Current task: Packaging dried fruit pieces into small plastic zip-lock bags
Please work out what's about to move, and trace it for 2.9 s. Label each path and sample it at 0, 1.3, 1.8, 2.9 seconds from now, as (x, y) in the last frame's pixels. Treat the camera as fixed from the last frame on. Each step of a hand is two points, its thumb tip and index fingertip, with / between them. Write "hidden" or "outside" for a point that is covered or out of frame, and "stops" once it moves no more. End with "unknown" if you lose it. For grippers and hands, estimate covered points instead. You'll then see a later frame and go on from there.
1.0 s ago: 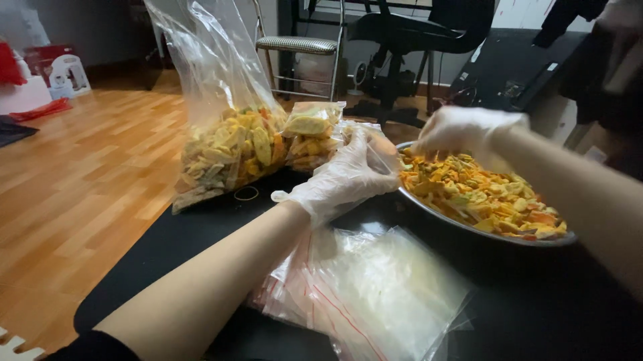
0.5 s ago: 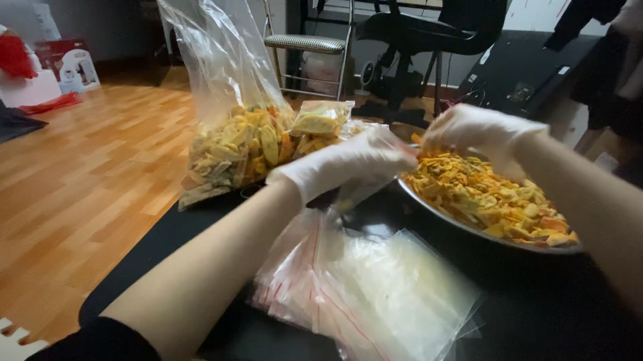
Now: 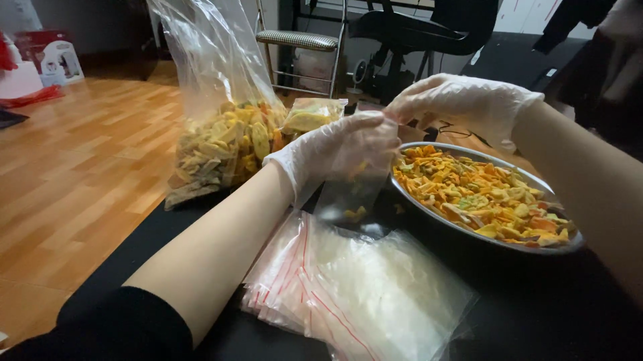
pinch of dried fruit pieces: (359, 169) (341, 215) stops
right hand: (389, 114)/(383, 121) (374, 128)/(365, 132) (422, 178)/(429, 173) (414, 160)/(423, 159)

